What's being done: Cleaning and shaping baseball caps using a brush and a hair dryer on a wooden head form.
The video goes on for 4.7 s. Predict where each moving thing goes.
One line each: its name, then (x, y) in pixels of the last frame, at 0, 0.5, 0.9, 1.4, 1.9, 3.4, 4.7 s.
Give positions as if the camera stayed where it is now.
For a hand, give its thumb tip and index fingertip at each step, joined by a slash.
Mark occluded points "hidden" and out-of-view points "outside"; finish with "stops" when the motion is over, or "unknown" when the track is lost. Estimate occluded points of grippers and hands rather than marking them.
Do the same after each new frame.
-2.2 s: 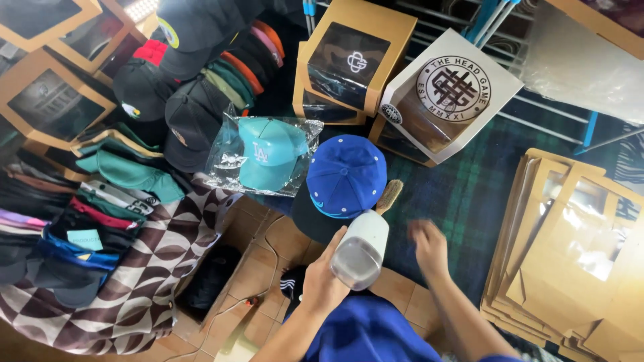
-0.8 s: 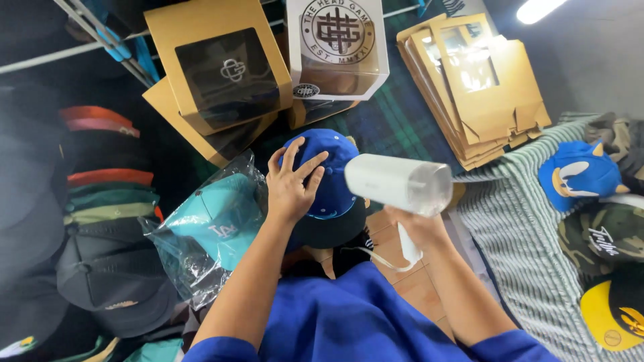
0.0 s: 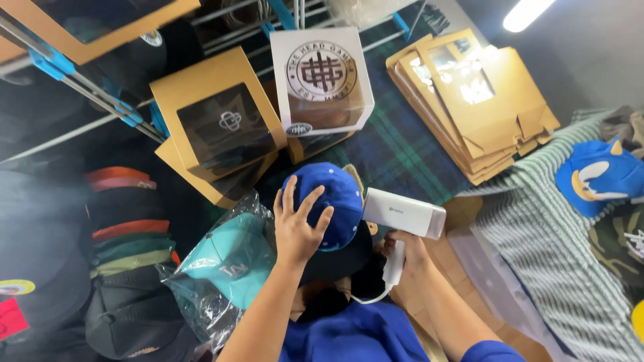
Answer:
white handheld hair dryer: (404, 214) (390, 169) (381, 141) stops
wooden brush: (354, 178) (354, 178) (354, 178) (354, 178) (372, 171) (339, 191) (334, 156)
blue baseball cap with black brim: (326, 214) (331, 210) (333, 206) (336, 201) (334, 200) (321, 219) (327, 207)
left hand: (331, 208)/(321, 188) (327, 204)/(315, 185) (328, 201)/(308, 183) (339, 193)/(295, 181) (341, 188)/(320, 169) (302, 211)/(301, 191) (301, 208)/(275, 194)
right hand: (386, 235)/(389, 235) (386, 191)/(387, 189) (372, 157)/(376, 167) (366, 186)/(364, 185) (379, 203)/(376, 191) (361, 210)/(357, 190) (357, 163)/(340, 156)

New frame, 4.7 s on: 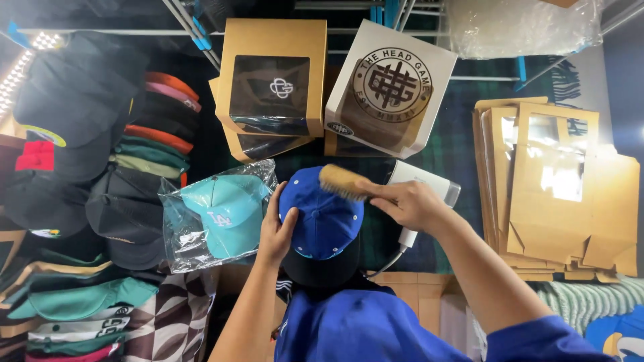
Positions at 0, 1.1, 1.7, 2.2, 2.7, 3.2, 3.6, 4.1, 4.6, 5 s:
wooden brush: (344, 183) (286, 177) (282, 171) (277, 175) (254, 204) (305, 226) (275, 259) (270, 246) (364, 244) (266, 295)
blue baseball cap with black brim: (321, 220) (311, 221) (308, 221) (306, 220) (307, 219) (310, 219) (316, 229) stops
left hand: (295, 207)/(283, 181) (296, 229)/(288, 185) (269, 176)/(276, 164) (266, 195)/(272, 177) (260, 232)/(259, 208) (314, 262)/(307, 240) (295, 281)/(275, 262) (295, 268)/(276, 251) (358, 275)/(360, 256) (284, 313)/(273, 303)
right hand: (372, 196)/(361, 180) (298, 207)/(284, 188) (316, 186)/(310, 175) (320, 187)/(310, 177) (321, 186)/(311, 178) (334, 162)/(316, 163) (291, 202)/(280, 192) stops

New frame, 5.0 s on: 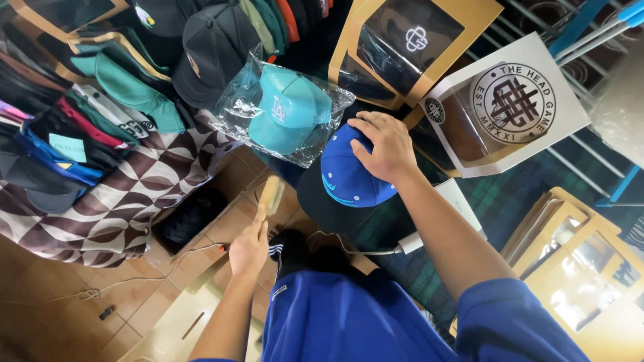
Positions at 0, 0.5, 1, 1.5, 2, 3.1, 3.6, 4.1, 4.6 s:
wooden brush: (270, 197) (314, 153) (335, 220) (332, 222) (325, 136) (362, 167) (305, 174) (327, 125) (401, 147)
blue baseball cap with black brim: (353, 174) (356, 176) (355, 175) (354, 174) (357, 172) (356, 172) (361, 165) (360, 170) (366, 170)
left hand: (269, 224)/(267, 210) (308, 186)/(305, 167) (321, 249)/(326, 234) (301, 234)/(313, 233) (330, 182)/(321, 158) (332, 200)/(339, 185) (304, 217)/(298, 200) (314, 159)/(314, 141) (376, 179)/(397, 159)
right hand: (353, 141)/(351, 123) (356, 141)/(353, 123) (354, 136)/(354, 119) (359, 136)/(356, 122) (361, 131)/(357, 121) (398, 135)/(382, 110) (398, 132)/(379, 114) (400, 130)/(391, 126) (458, 132)/(432, 124)

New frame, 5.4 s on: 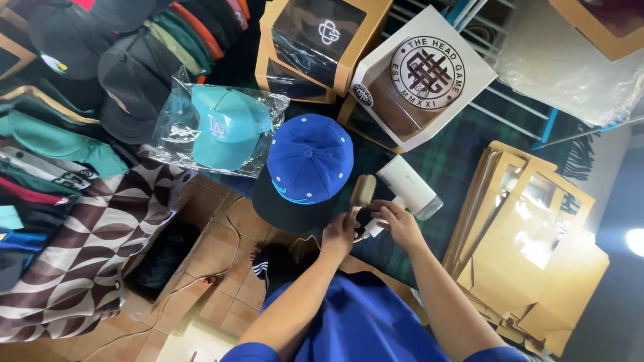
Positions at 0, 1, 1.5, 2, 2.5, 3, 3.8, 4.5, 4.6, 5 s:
wooden brush: (361, 194) (353, 176) stops
blue baseball cap with black brim: (307, 168) (306, 165) (300, 160) (288, 233) (295, 185) (300, 189) (305, 206) (294, 198) (297, 195) (297, 156)
left hand: (353, 216)/(352, 217) (262, 159)/(259, 142) (265, 163)/(275, 119) (260, 219)/(261, 214) (271, 164)/(273, 161) (264, 149)/(271, 153) (264, 186)/(269, 179) (251, 174)/(274, 172) (248, 171)/(274, 169) (258, 145)/(276, 160)
right hand: (382, 207)/(374, 201) (336, 197)/(357, 169) (344, 205)/(369, 168) (344, 243)/(344, 238) (352, 191)/(351, 192) (352, 194)/(348, 197) (363, 193)/(344, 188) (352, 193)/(338, 196) (352, 191)/(338, 191) (346, 178)/(342, 165)

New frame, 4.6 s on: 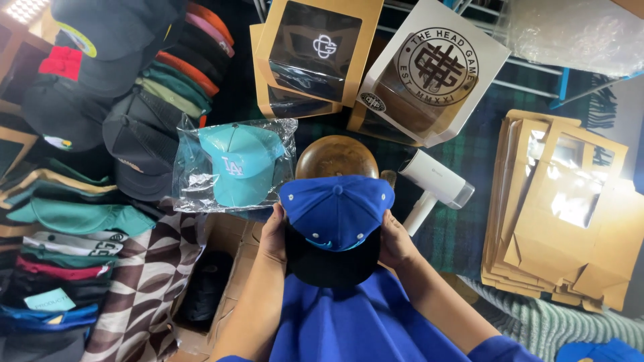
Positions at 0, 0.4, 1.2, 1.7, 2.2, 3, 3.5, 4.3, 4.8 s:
blue baseball cap with black brim: (335, 222) (331, 188) (394, 224) (393, 220) (347, 182) (326, 207) (327, 207) (322, 207) (319, 209)
left hand: (277, 205)/(301, 196) (286, 182)/(306, 191) (400, 208)/(386, 182) (371, 212)/(380, 179) (268, 164)/(327, 166) (289, 193)/(296, 190) (293, 192)/(291, 187) (288, 191)/(284, 170) (309, 206)/(307, 173)
right hand: (386, 202)/(372, 204) (379, 193)/(370, 178) (395, 207)/(393, 194) (395, 208)/(393, 198) (389, 206)/(391, 185) (414, 197)/(414, 191) (379, 197)/(383, 183) (331, 197)/(342, 178) (322, 204)/(319, 196)

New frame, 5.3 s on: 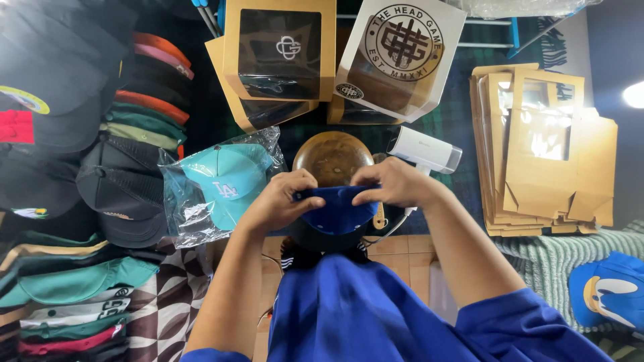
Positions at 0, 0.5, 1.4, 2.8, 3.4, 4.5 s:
blue baseball cap with black brim: (337, 212) (333, 206) (333, 197) (331, 200) (333, 202) (334, 205)
left hand: (329, 202)/(318, 199) (292, 173)/(289, 195) (346, 189)/(288, 171) (285, 151)/(306, 139) (282, 148)/(304, 145) (270, 156)/(284, 170)
right hand: (351, 200)/(346, 187) (368, 165)/(370, 175) (349, 176)/(364, 156) (372, 150)/(355, 137) (379, 146)/(359, 145) (393, 156)/(383, 158)

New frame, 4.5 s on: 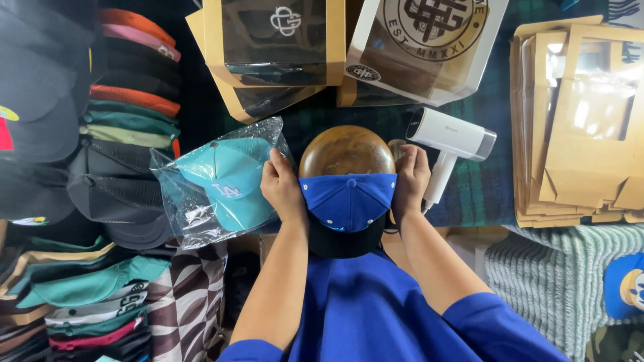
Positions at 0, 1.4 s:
left hand: (274, 155)/(290, 169) (311, 151)/(315, 137)
right hand: (415, 149)/(404, 149) (395, 141)/(376, 132)

